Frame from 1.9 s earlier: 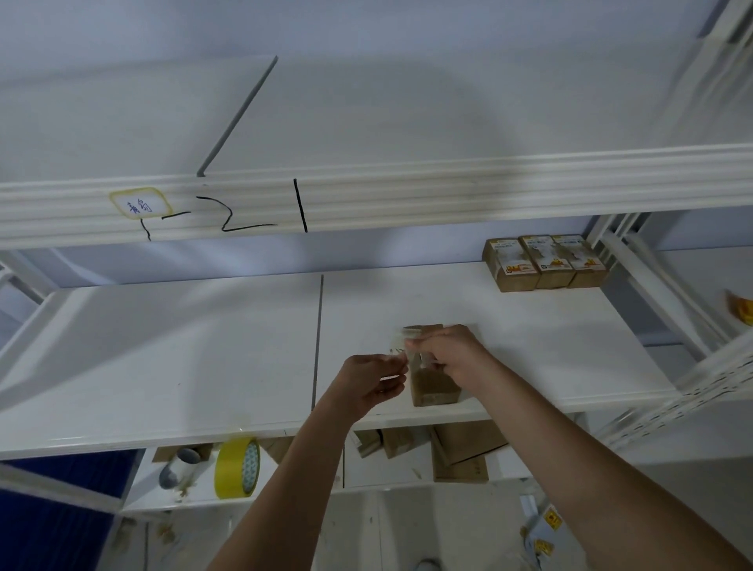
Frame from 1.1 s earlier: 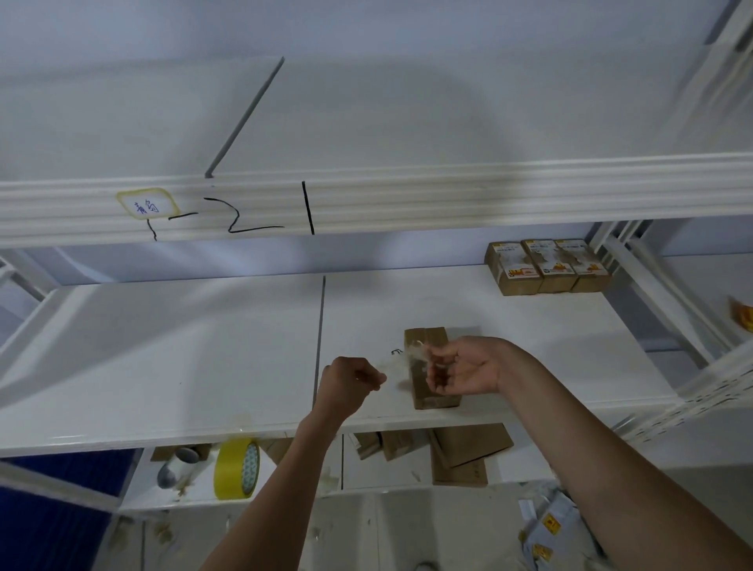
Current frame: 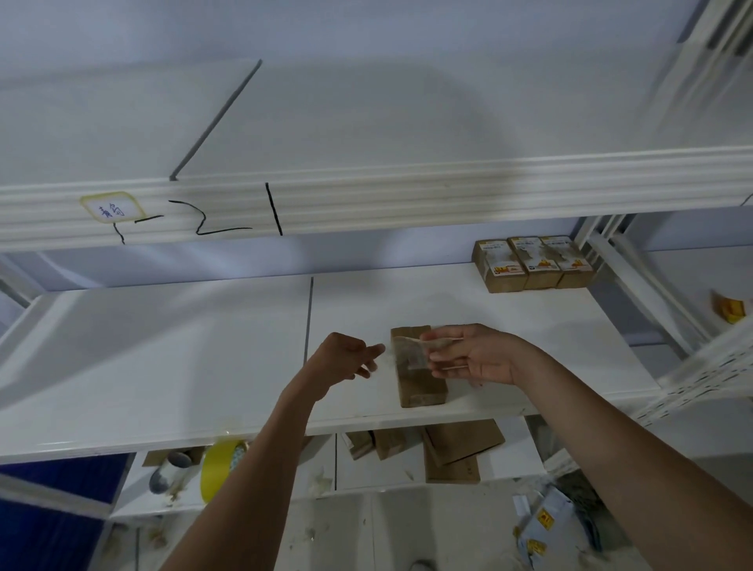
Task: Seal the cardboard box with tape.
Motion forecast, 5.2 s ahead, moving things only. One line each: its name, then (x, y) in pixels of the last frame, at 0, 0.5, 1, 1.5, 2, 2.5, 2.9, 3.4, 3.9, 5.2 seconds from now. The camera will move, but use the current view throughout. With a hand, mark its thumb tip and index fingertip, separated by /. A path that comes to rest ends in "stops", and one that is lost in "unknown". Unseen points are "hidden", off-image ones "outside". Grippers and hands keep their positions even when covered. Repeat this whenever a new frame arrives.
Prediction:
strip of clear tape: (407, 345) (421, 351) (419, 349) (415, 351) (403, 331) (405, 340) (411, 341) (418, 342) (419, 344) (433, 366)
left hand: (383, 345)/(374, 364) (402, 348)/(395, 364) (392, 354)/(388, 364) (384, 360)/(385, 368) (366, 328)/(372, 330) (371, 343)/(375, 344) (384, 355)/(386, 355) (388, 358)/(392, 358) (392, 353)/(394, 349) (408, 346)/(405, 321)
right hand: (431, 360)/(420, 344) (444, 351)/(438, 339) (445, 340)/(442, 337) (445, 341)/(445, 340) (431, 326)/(431, 324) (429, 325)/(431, 325) (434, 327)/(438, 327) (439, 331)/(443, 332) (455, 341)/(454, 333) (407, 328)/(404, 333)

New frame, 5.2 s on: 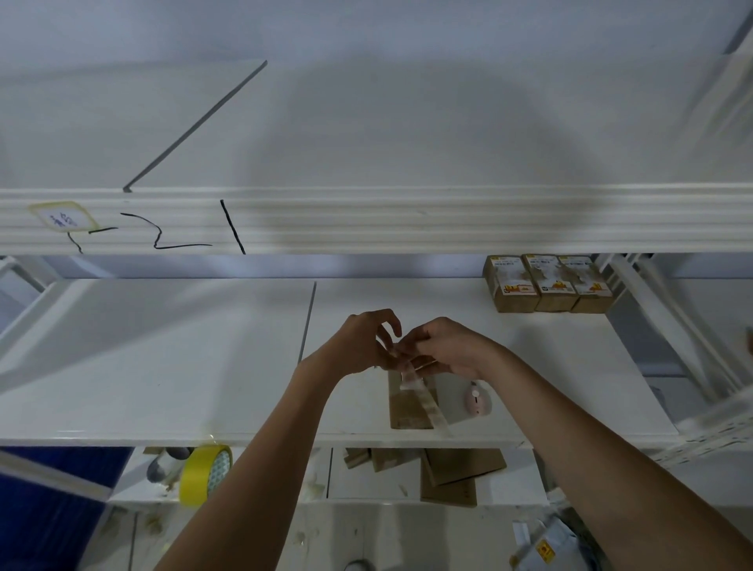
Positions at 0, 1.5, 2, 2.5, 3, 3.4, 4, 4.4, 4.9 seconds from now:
strip of clear tape: (422, 391) (426, 376) (415, 357) (420, 350) (407, 334) (411, 354) (412, 364) (426, 365) (390, 354)
left hand: (398, 368)/(398, 340) (401, 363)/(399, 336) (389, 329)/(394, 327) (390, 327)/(397, 324) (387, 321)/(395, 319) (391, 320)/(396, 319) (390, 321)/(391, 318) (389, 341)/(394, 334) (388, 306)/(391, 315)
right hand: (399, 348)/(395, 353) (407, 358)/(400, 351) (409, 335)/(403, 334) (410, 325)/(405, 326) (404, 331)/(402, 320) (396, 323)/(397, 323) (409, 319)/(402, 325) (411, 331)/(411, 343) (411, 319)/(408, 331)

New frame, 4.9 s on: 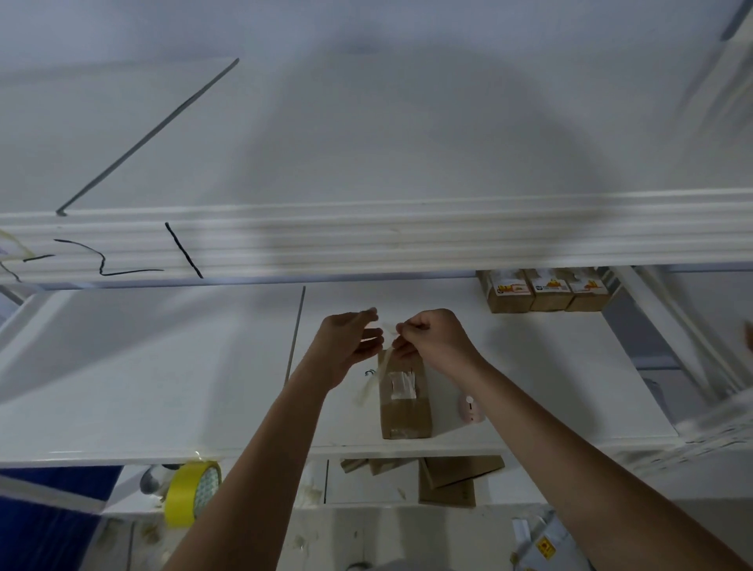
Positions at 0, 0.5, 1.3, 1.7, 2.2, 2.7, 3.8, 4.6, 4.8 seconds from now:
strip of clear tape: (379, 365) (385, 364) (397, 386) (396, 378) (395, 386) (398, 382) (404, 361) (398, 340) (386, 349)
left hand: (376, 315)/(380, 323) (393, 341)/(391, 344) (378, 369)/(378, 365) (382, 347)/(384, 347) (383, 353)/(383, 353) (379, 350)/(381, 350) (387, 355)/(393, 358) (384, 354)/(392, 345) (389, 348)/(394, 347)
right hand: (400, 328)/(397, 340) (404, 328)/(399, 339) (405, 350)/(407, 365) (398, 331)/(398, 348) (395, 356)/(396, 360) (404, 360)/(407, 369) (419, 342)/(410, 342) (417, 345)/(400, 325) (418, 339)/(401, 309)

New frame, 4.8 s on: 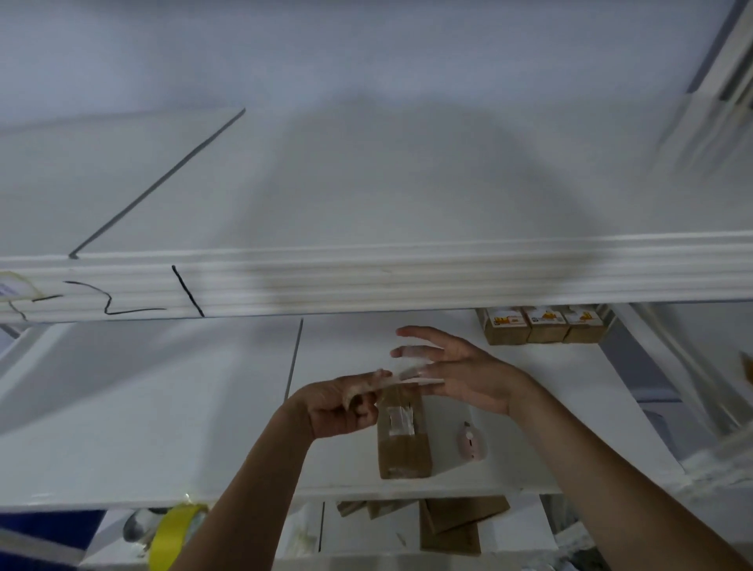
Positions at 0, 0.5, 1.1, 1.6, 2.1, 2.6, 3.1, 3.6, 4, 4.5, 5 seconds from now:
strip of clear tape: (382, 384) (378, 381) (400, 398) (397, 394) (400, 401) (401, 412) (397, 419) (400, 421) (401, 422) (401, 431) (402, 431)
left hand: (386, 383)/(390, 382) (380, 390)/(388, 381) (357, 378)/(379, 399) (384, 399)/(391, 393) (367, 412)/(367, 408) (366, 412)/(360, 415) (359, 410)/(351, 416) (364, 415)/(359, 421) (367, 418)/(359, 425) (369, 423)/(361, 430) (374, 429)/(364, 434)
right hand: (415, 374)/(397, 343) (415, 397)/(400, 378) (412, 365)/(410, 353) (405, 358)/(405, 361) (432, 384)/(427, 378) (436, 409)/(437, 408) (436, 413)/(437, 413) (437, 417)/(439, 421) (439, 417)/(442, 422) (439, 424)/(444, 428) (434, 430)/(439, 432)

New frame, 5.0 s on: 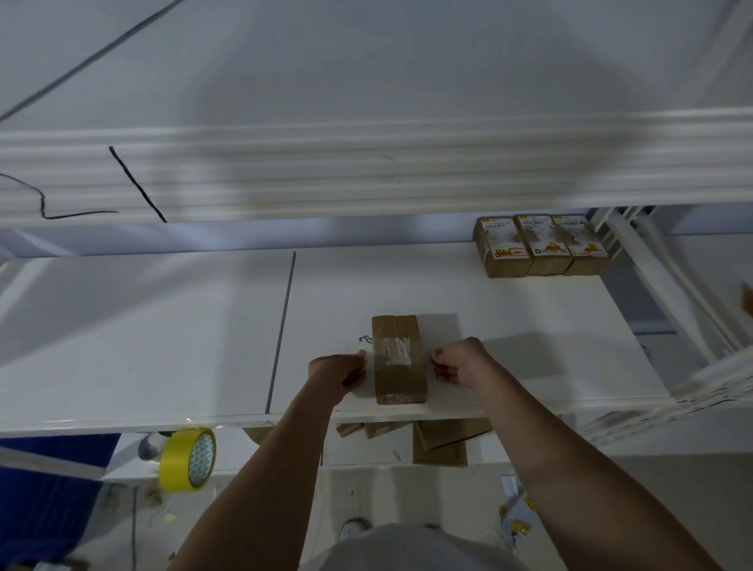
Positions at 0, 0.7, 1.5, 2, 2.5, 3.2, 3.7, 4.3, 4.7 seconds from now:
left hand: (371, 359)/(361, 363) (372, 353)/(363, 366) (366, 360)/(367, 359) (364, 348)/(368, 353) (368, 343)/(370, 351) (380, 354)/(373, 361) (364, 362)/(373, 371) (292, 392)/(304, 391) (161, 436)/(151, 437)
right hand: (430, 359)/(435, 361) (430, 368)/(425, 364) (419, 364)/(423, 364) (421, 339)/(424, 341) (422, 345)/(425, 344) (414, 354)/(418, 354) (412, 351)/(414, 356) (368, 339)/(377, 322) (262, 398)/(252, 409)

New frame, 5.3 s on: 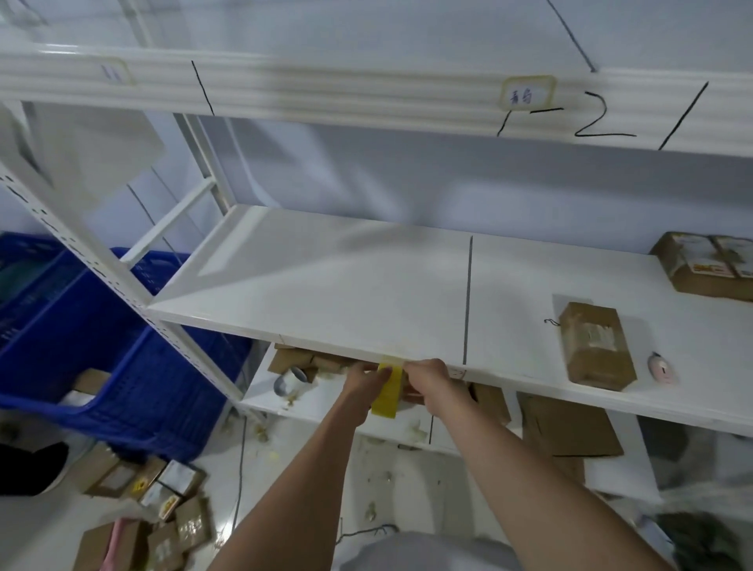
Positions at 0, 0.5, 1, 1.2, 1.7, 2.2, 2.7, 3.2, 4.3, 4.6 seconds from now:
yellow tape roll: (388, 389) (388, 388) (390, 382) (389, 380) (398, 359) (470, 354) (561, 337) (591, 329) (539, 334) (534, 341)
left hand: (389, 366)/(379, 369) (386, 361)/(382, 361) (386, 353)/(383, 359) (385, 351)/(384, 358) (401, 325)/(402, 330) (491, 313)/(490, 318) (589, 308)/(572, 309) (601, 310)/(568, 317) (589, 320)/(544, 316) (584, 330)/(538, 317)
right hand: (402, 368)/(400, 373) (387, 357)/(392, 367) (392, 359)/(392, 351) (393, 353)/(397, 358) (403, 329)/(415, 332) (495, 327)/(494, 328) (610, 315)/(607, 312) (641, 313)/(635, 317) (642, 325)/(644, 333) (635, 333)/(639, 344)

